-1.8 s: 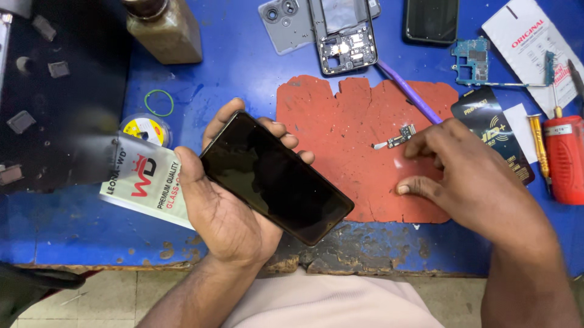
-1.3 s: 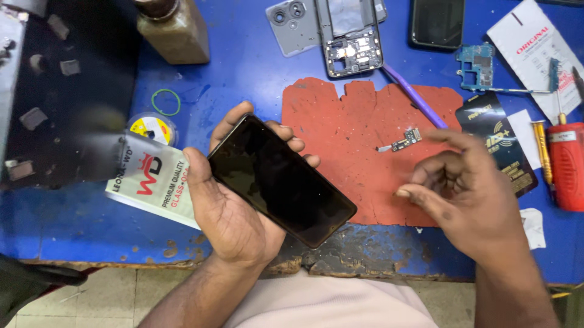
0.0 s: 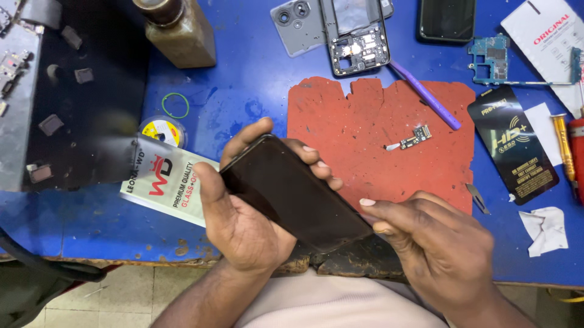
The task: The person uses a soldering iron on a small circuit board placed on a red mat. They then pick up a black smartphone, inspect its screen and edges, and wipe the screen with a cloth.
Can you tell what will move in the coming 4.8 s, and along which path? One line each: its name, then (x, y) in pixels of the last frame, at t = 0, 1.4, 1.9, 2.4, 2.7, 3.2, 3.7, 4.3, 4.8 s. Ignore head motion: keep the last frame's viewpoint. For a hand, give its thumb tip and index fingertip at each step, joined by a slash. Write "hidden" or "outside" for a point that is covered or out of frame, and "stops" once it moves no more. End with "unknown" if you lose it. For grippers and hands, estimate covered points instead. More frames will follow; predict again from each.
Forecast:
black smartphone: (294, 193) (309, 180) (309, 181) (309, 182) (310, 182) (306, 181) (307, 182) stops
small clear plastic piece: (365, 221) (386, 227) (388, 230) (384, 233) (384, 232) (384, 231) (386, 234) (390, 229) (392, 231)
left hand: (191, 169)/(266, 130) (218, 148)/(292, 117) (220, 149)/(290, 118) (219, 151)/(288, 122) (219, 153)/(286, 125) (216, 154)/(280, 125) (217, 153)/(282, 125) (219, 148)/(287, 120) (224, 152)/(291, 124)
right hand: (374, 223)/(374, 200) (394, 236)/(385, 239) (397, 240)/(392, 245) (389, 244)/(384, 249) (388, 243)/(383, 248) (389, 243)/(384, 247) (393, 247)/(384, 251) (397, 245)/(388, 242) (398, 243)/(387, 244)

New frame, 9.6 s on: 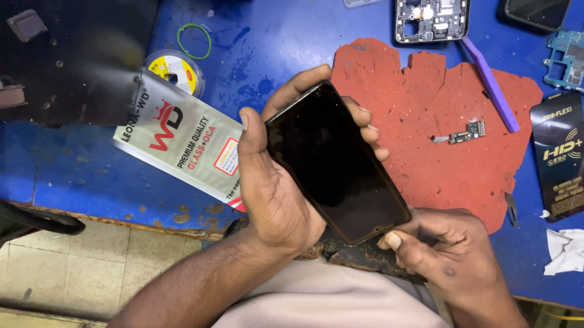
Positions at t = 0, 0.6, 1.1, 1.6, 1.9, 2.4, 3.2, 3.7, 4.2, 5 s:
small clear plastic piece: (397, 228) (407, 222) (405, 232) (413, 224) (413, 220) (404, 221) (406, 227) (403, 226) (396, 224) (398, 225)
left hand: (238, 113)/(322, 93) (245, 113)/(330, 95) (244, 111)/(328, 93) (249, 111)/(338, 95) (247, 113)/(334, 94) (240, 112)/(323, 91) (249, 106)/(332, 88) (241, 109)/(325, 88) (237, 111)/(318, 89) (240, 112)/(325, 94)
right hand: (398, 244)/(391, 241) (402, 240)/(395, 238) (403, 251)/(397, 247) (415, 240)/(414, 227) (413, 231)/(422, 196) (411, 234)/(417, 189) (409, 244)/(400, 245) (409, 244)/(399, 243) (397, 237)/(390, 242) (400, 242)/(390, 241)

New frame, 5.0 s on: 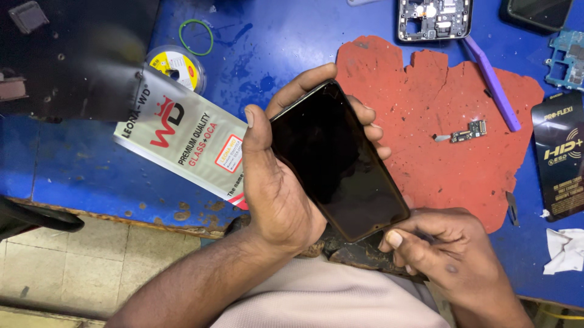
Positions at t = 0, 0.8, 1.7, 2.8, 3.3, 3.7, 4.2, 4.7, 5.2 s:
black smartphone: (339, 161) (339, 161) (340, 160) (343, 159) (343, 161) (343, 160) (341, 160) (338, 165) (317, 172)
small clear plastic piece: (398, 224) (396, 224) (403, 222) (407, 226) (406, 227) (405, 230) (405, 230) (399, 229) (373, 217)
left hand: (242, 109)/(327, 92) (240, 112)/(322, 91) (242, 103)/(327, 86) (254, 98)/(338, 84) (252, 101)/(335, 87) (249, 101)/(333, 85) (251, 101)/(333, 86) (237, 112)/(327, 94) (208, 120)/(275, 93)
right hand: (400, 241)/(390, 240) (396, 239)/(389, 240) (401, 241)/(390, 239) (409, 246)/(405, 247) (405, 247)/(402, 248) (411, 251)/(404, 248) (408, 250)/(403, 249) (398, 247)/(401, 242) (389, 224)/(391, 209)

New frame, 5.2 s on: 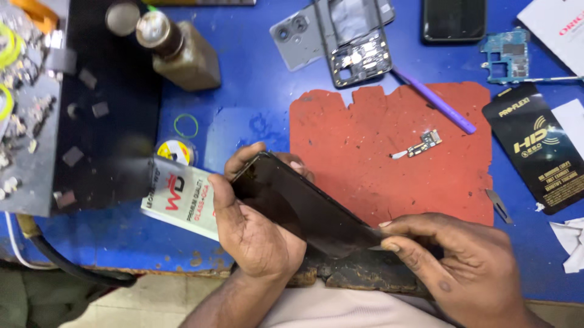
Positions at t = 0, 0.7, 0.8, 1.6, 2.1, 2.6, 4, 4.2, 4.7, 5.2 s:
black smartphone: (304, 205) (330, 180) (329, 182) (309, 200) (304, 210) (306, 208) (309, 188) (302, 189) (307, 183) (316, 181)
small clear plastic piece: (377, 237) (408, 208) (402, 209) (367, 235) (357, 248) (356, 243) (461, 174) stops
large clear plastic sheet: hidden hidden hidden hidden hidden hidden hidden hidden outside (455, 177)
left hand: (205, 182)/(255, 148) (216, 153)/(280, 134) (215, 158)/(278, 135) (291, 197)/(252, 154) (290, 197)/(253, 159) (295, 195)/(260, 159) (296, 166)/(256, 141) (293, 168)/(253, 143) (300, 162)/(261, 138) (314, 159)/(271, 136)
right hand: (394, 241)/(393, 227) (422, 210)/(419, 198) (417, 216)/(418, 203) (383, 253)/(383, 242) (377, 273)/(374, 264) (368, 255)/(371, 245) outside outside outside (494, 158)/(492, 128)

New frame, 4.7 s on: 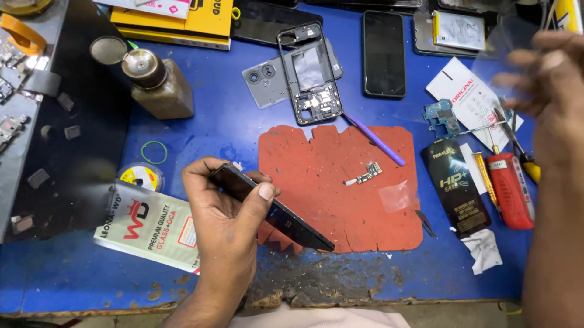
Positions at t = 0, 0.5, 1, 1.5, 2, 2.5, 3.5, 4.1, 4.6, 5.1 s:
black smartphone: (271, 208) (280, 206) (277, 201) (277, 200) (275, 204) (273, 204) (279, 190) (255, 189) (204, 204) (215, 187)
large clear plastic sheet: (497, 59) (393, 201) (381, 204) (391, 208) (419, 217) (360, 241) hidden (314, 214) (271, 202) (281, 190)
brown flip-top dispenser bottle: (161, 86) (161, 86) (161, 86) (161, 86) (161, 86) (161, 86) (161, 86) (161, 86) (173, 84) (244, 131)
left hand: (266, 188)/(228, 166) (278, 185)/(238, 164) (272, 188)/(230, 164) (270, 184)/(233, 165) (266, 191)/(229, 166) (265, 191)/(229, 166) (264, 182)/(235, 155) (201, 184)/(252, 149) (136, 218)/(197, 159) (153, 192)/(220, 145)
right hand: (548, 67)/(539, 50) (419, 185)/(416, 161) (381, 216)/(393, 195) (390, 223)/(394, 205) (425, 218)/(438, 202) (371, 242)/(382, 230) (342, 210)/(335, 185) (325, 193)/(300, 178) (209, 104)/(206, 47) (310, 131)/(290, 96)

